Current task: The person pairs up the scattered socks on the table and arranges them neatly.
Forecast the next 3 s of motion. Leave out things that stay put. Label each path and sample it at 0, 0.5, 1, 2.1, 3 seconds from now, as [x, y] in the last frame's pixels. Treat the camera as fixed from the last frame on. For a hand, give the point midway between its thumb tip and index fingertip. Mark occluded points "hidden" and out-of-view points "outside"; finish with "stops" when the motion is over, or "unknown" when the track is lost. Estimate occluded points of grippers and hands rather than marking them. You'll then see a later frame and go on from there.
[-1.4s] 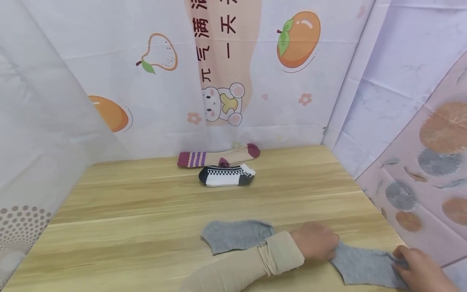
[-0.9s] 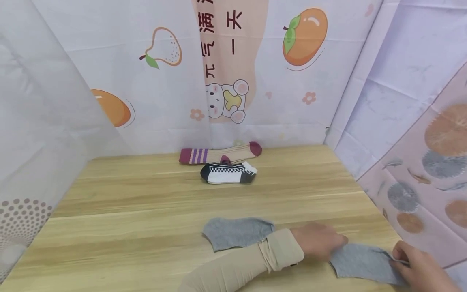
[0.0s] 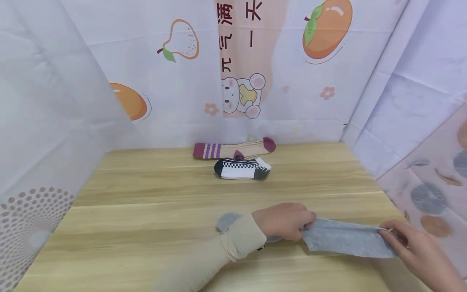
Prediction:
gray ankle sock: [347, 239] [323, 230] [300, 228] [254, 226] [252, 225]
left hand: [302, 231] [280, 226] [260, 224] [217, 228] [247, 252]
right hand: [383, 234] [357, 226] [335, 222] [282, 218] [266, 238]

